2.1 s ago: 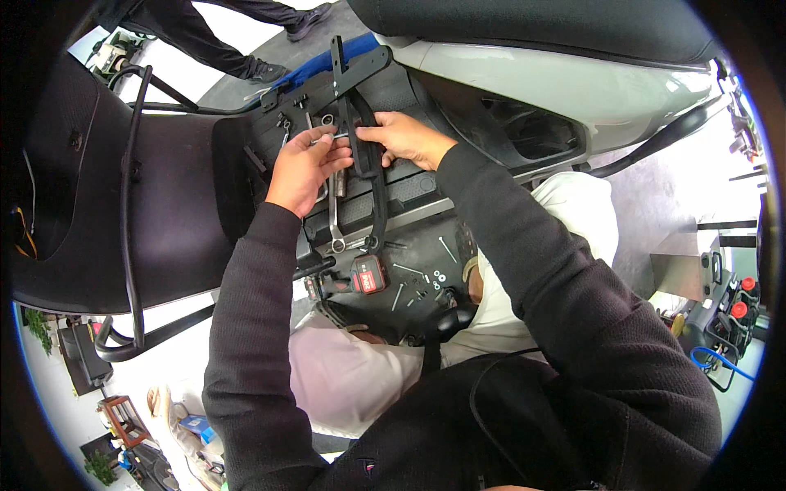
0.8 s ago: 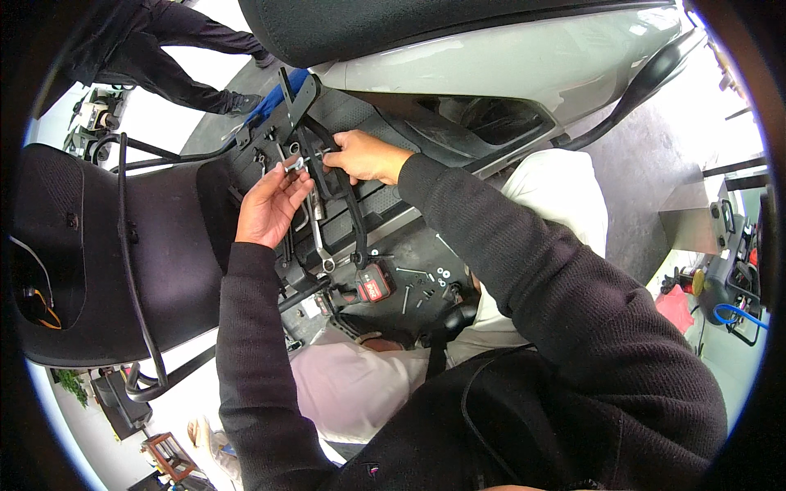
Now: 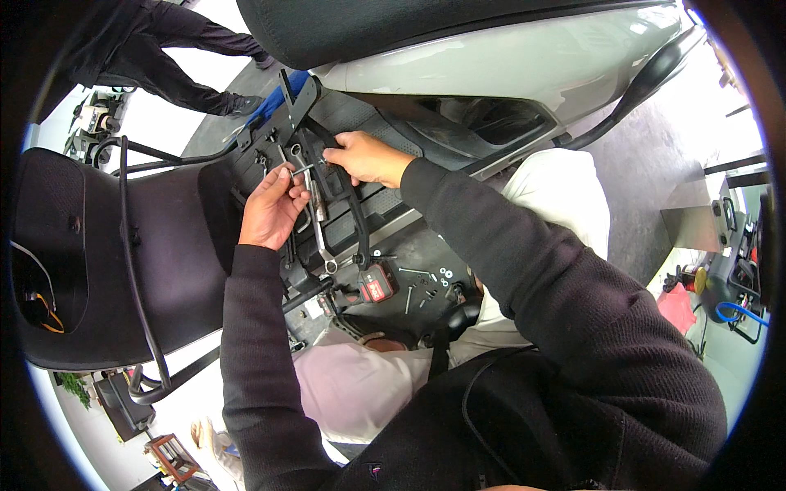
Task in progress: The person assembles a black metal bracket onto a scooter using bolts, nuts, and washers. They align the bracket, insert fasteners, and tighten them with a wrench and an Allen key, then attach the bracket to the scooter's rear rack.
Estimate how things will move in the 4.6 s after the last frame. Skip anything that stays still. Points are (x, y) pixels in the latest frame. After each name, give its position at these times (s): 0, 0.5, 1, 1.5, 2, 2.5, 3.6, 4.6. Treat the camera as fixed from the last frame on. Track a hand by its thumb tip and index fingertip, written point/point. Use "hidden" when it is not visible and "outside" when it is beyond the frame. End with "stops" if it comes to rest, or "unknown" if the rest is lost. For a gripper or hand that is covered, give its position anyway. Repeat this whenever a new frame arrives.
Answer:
right hand: (322, 155)/(331, 163) (320, 163)/(324, 162) (321, 168)/(324, 163) (321, 163)/(323, 162) (323, 164)/(326, 158) (319, 151)/(330, 145) (321, 162)/(327, 161) (340, 185)/(334, 155)

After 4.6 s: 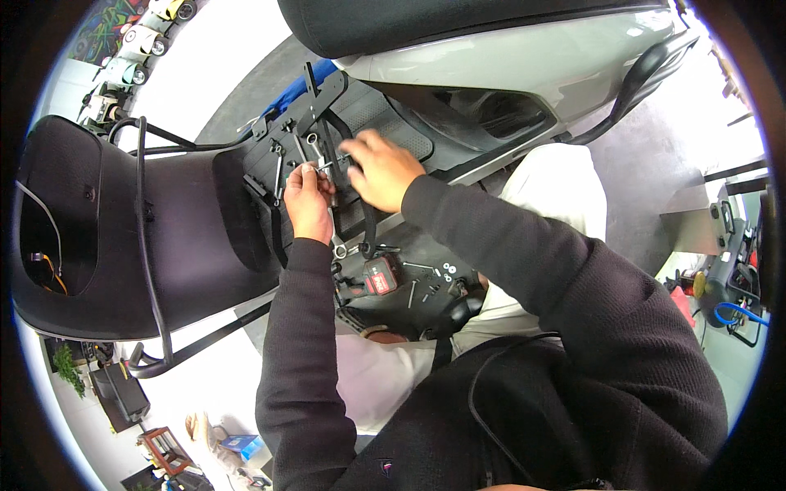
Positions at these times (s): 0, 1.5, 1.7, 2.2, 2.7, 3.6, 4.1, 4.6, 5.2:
right hand: (353, 173)/(349, 145) (370, 186)/(352, 154) (373, 190)/(357, 157) (368, 186)/(352, 153) (362, 186)/(351, 149) (362, 189)/(349, 156) (360, 185)/(345, 154) stops

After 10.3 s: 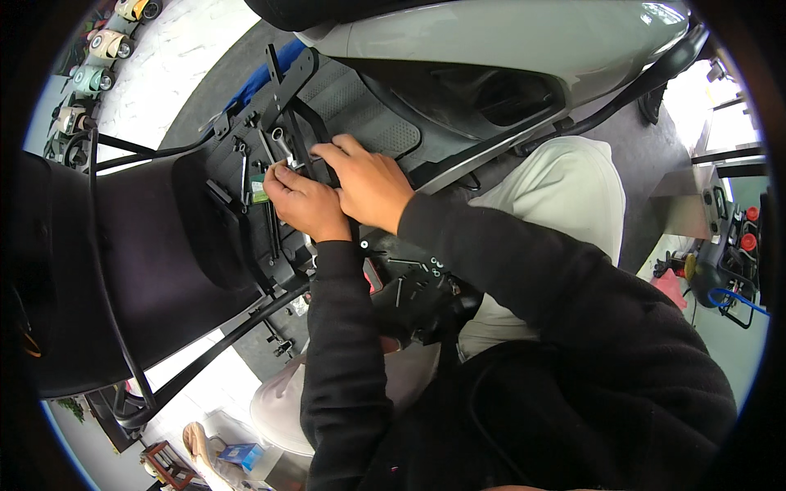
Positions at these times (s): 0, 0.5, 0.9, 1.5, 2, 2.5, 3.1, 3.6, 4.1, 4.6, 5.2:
left hand: (281, 166)/(283, 163) (280, 167)/(282, 162) (280, 166)/(282, 164) (281, 166)/(283, 163) (284, 162)/(285, 159) (281, 161)/(288, 159) (287, 161)/(287, 154) (288, 155)/(292, 146) (287, 155)/(292, 148) (299, 159)/(290, 142) (297, 155)/(288, 143)
right hand: (338, 182)/(320, 152) (339, 188)/(320, 155) (340, 187)/(320, 156) (339, 189)/(322, 156) (336, 192)/(318, 161) (322, 160)/(319, 144) (319, 159)/(314, 146) (317, 159)/(312, 142) (317, 158)/(312, 142) (314, 146)/(311, 135) (319, 156)/(316, 137)

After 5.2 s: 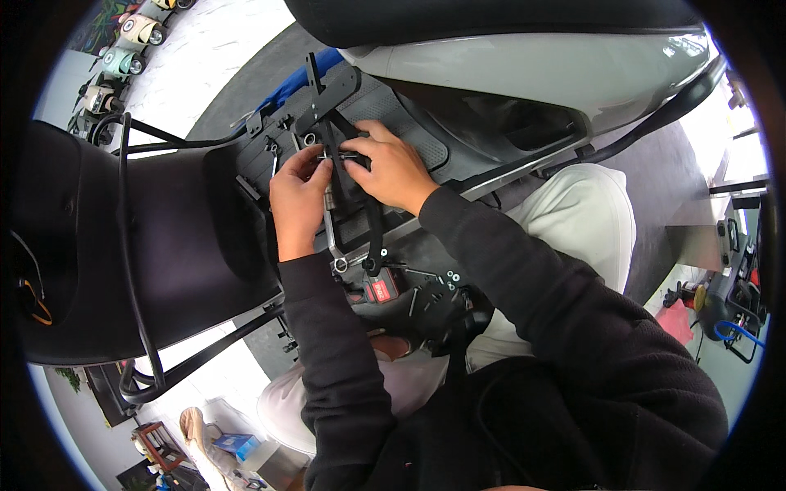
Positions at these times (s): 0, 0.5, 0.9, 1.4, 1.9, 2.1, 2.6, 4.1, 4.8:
left hand: (328, 161)/(320, 149) (324, 153)/(316, 142) (316, 149)/(318, 142) stops

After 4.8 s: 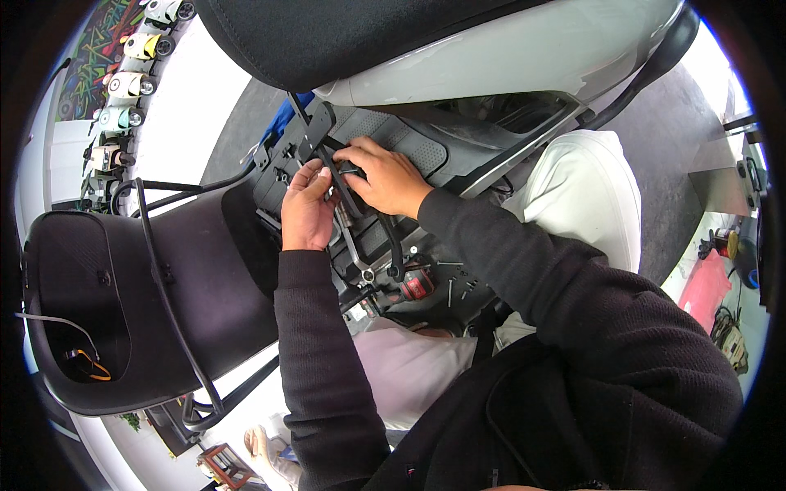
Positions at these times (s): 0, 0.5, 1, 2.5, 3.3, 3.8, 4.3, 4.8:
right hand: (348, 174)/(342, 157) (349, 172)/(342, 158) (349, 175)/(340, 159) (348, 176)/(342, 160) (352, 173)/(344, 156) (352, 164)/(342, 144) (349, 173)/(335, 129) (347, 156)/(341, 133)

